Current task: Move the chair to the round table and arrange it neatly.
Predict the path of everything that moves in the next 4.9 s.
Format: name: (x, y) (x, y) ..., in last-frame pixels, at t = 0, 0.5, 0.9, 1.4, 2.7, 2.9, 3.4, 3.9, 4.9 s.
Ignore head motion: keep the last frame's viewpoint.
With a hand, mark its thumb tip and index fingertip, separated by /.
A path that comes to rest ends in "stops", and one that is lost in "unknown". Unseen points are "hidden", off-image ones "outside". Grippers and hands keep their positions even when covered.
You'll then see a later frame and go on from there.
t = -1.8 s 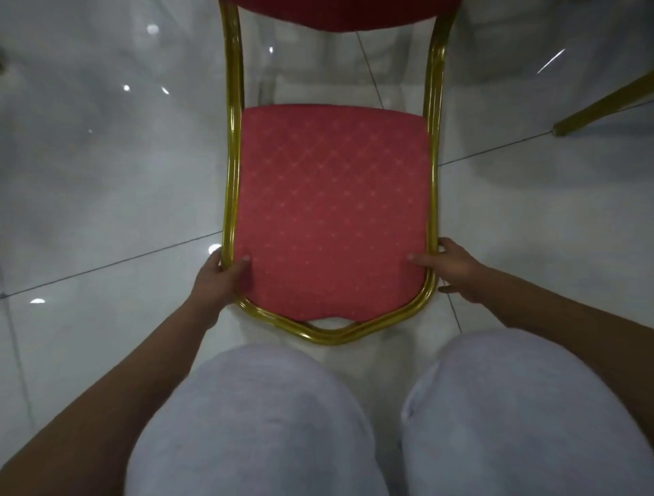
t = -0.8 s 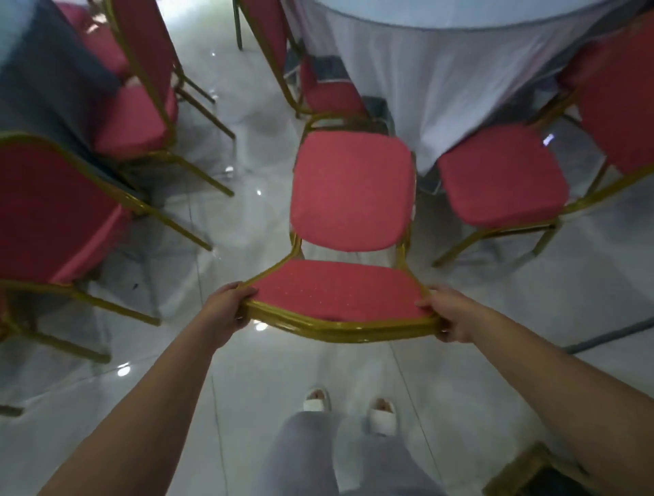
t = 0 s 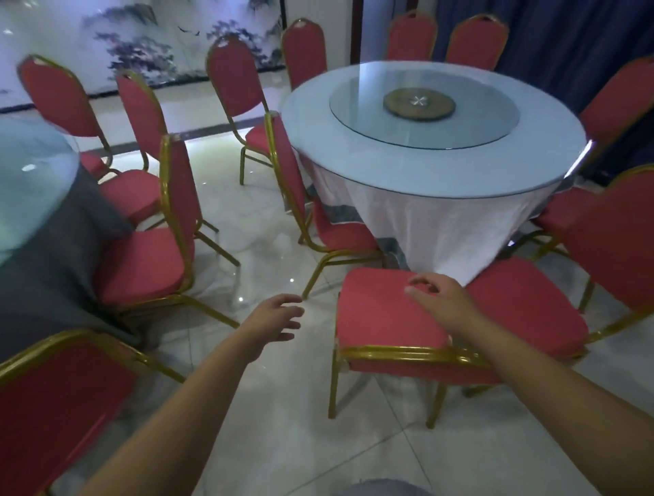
red banquet chair with gold frame: (399, 332) (399, 332) (399, 332) (399, 332) (399, 332) (399, 332) (399, 332) (399, 332) (385, 336)
red banquet chair with gold frame: (312, 205) (312, 205) (312, 205) (317, 205) (275, 197) (277, 195) (282, 199) stops
left hand: (301, 309)/(303, 301) (239, 245)/(243, 242) (227, 177)/(232, 175) (253, 109)/(254, 121) (227, 126)/(225, 124) (232, 122)/(229, 124) (281, 184)/(292, 169) (370, 350)/(415, 326) (373, 343)/(400, 328)
right hand: (403, 287)/(405, 285) (309, 206)/(310, 204) (281, 162)/(285, 163) (255, 141)/(271, 135) (233, 156)/(234, 140) (238, 156)/(242, 141) (302, 196)/(314, 183) (422, 314)/(436, 307) (493, 363)/(469, 359)

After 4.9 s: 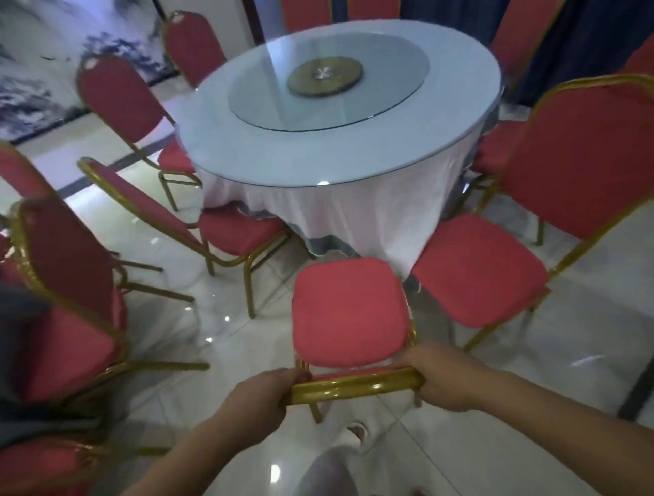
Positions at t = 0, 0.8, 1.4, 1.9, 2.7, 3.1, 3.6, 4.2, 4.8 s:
red banquet chair with gold frame: (350, 337) (347, 264) (414, 223) stops
red banquet chair with gold frame: (506, 143) (506, 143) (506, 143) (506, 143) (506, 143) (506, 143) (506, 143) (543, 143) (509, 129)
left hand: (287, 403)/(316, 372) (278, 270)/(288, 270) (362, 231)/(354, 201) (651, 225)/(627, 180) outside outside outside/(647, 29) outside (639, 41)/(614, 37)
right hand: (424, 385)/(398, 387) (385, 269)/(372, 266) (387, 230)/(391, 220) outside outside outside outside/(638, 10) outside (642, 10)/(620, 18)

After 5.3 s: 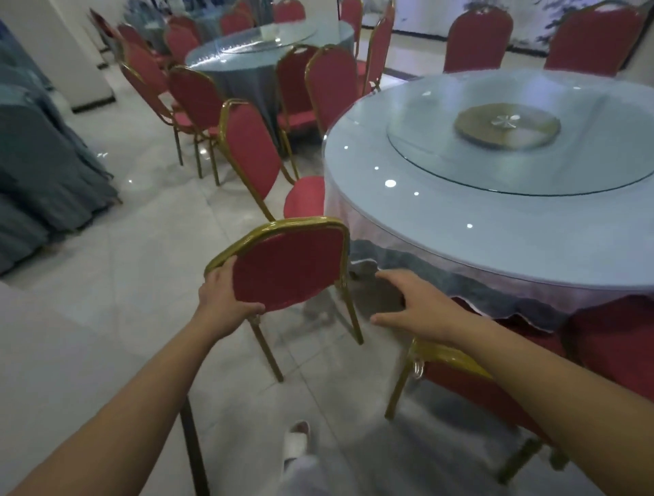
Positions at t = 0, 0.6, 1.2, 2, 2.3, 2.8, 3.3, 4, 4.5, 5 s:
red banquet chair with gold frame: (288, 271) (292, 273) (318, 309) (316, 279) (322, 266) (358, 287) stops
red banquet chair with gold frame: (613, 343) (613, 343) (613, 343) (613, 343) (613, 343) (613, 343) (613, 343) outside outside outside
left hand: (265, 307)/(235, 258) (233, 275)/(234, 270) (201, 270)/(224, 269) (229, 220)/(242, 227) (243, 213)/(252, 217) (323, 272)/(358, 244) outside outside outside outside
right hand: (369, 318)/(375, 272) (319, 235)/(313, 236) (286, 330)/(280, 307) (268, 287)/(270, 268) (281, 269)/(281, 249) (348, 304)/(379, 294) outside outside outside outside

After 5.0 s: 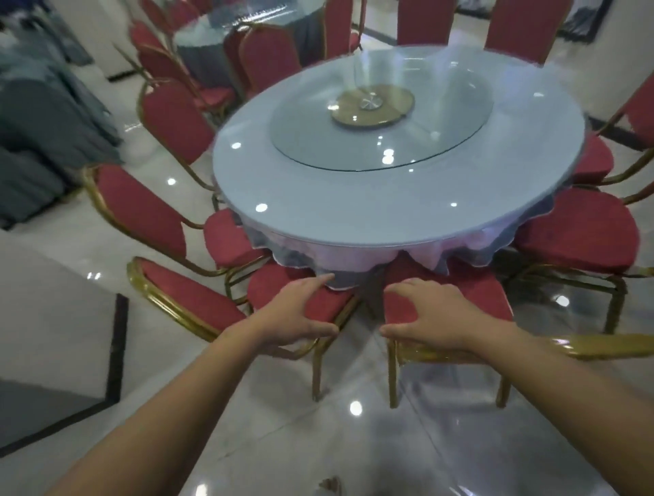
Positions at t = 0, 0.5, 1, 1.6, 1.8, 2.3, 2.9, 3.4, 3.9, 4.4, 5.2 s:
red banquet chair with gold frame: (255, 302) (264, 297) (261, 298) (275, 305) stops
red banquet chair with gold frame: (588, 227) (588, 227) (588, 227) (588, 227) (588, 227) (588, 227) (588, 227) (588, 227) (588, 227) (653, 209) (617, 216)
left hand: (340, 329)/(333, 273) (127, 302)/(149, 262) (150, 288)/(161, 271) (240, 309)/(258, 278) (346, 362)/(363, 324) (628, 351)/(620, 313) outside outside outside outside outside
right hand: (378, 329)/(381, 288) (158, 340)/(184, 300) (198, 315)/(201, 298) (275, 338)/(302, 311) (398, 386)/(424, 356) outside outside outside outside outside outside

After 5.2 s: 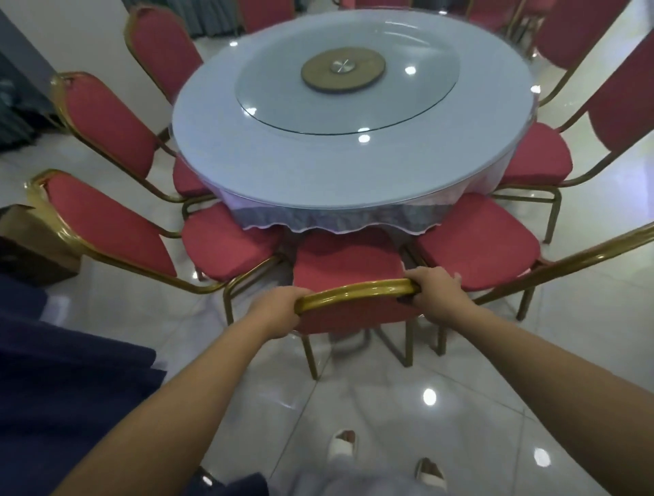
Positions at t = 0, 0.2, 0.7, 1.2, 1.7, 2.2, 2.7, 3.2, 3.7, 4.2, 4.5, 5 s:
red banquet chair with gold frame: (350, 286) (356, 296) (350, 289) (354, 282) (325, 301) stops
red banquet chair with gold frame: (506, 251) (506, 251) (506, 251) (506, 251) (506, 251) (551, 237) (535, 227) (529, 237) (518, 228) (519, 235) stops
left hand: (298, 317)/(318, 306) (308, 331)/(328, 317) (281, 319)/(303, 305) (334, 325)/(330, 288) (562, 300)/(534, 253) (640, 277)/(603, 235) (631, 238)/(632, 217) (643, 255)/(638, 239) (637, 234)/(631, 216) outside outside outside
right hand: (399, 299)/(404, 295) (407, 321)/(407, 316) (382, 314)/(381, 306) (390, 319)/(391, 281) (625, 298)/(628, 250) outside outside outside outside outside outside outside

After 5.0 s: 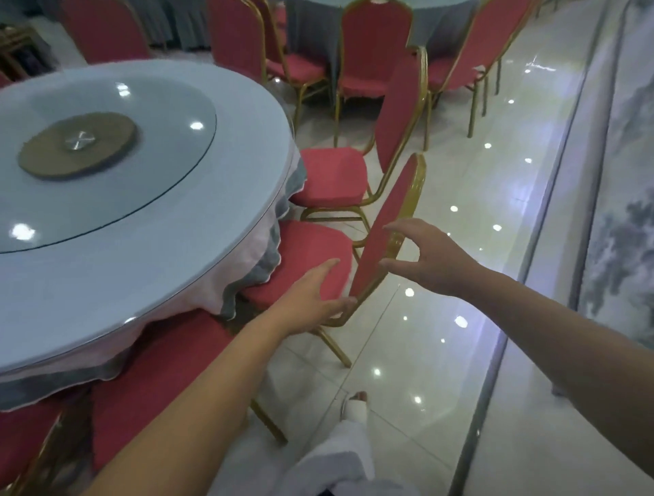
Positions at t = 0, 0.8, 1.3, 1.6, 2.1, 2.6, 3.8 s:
red banquet chair with gold frame: (342, 256) (342, 256) (337, 250) (348, 253) (336, 250) (334, 269) (334, 269)
red banquet chair with gold frame: (368, 151) (368, 151) (368, 151) (368, 151) (368, 151) (368, 151) (341, 118)
left hand: (357, 300)/(340, 257) (420, 207)/(389, 210) (399, 239)/(398, 236) (421, 240)/(416, 236) (442, 193)/(392, 196) (458, 92)/(422, 86) (396, 75)/(393, 67)
right hand: (377, 262)/(381, 227) (425, 166)/(401, 176) (420, 171)/(423, 171) (438, 169)/(435, 179) (443, 164)/(409, 158) (464, 58)/(436, 54) (376, 37)/(377, 42)

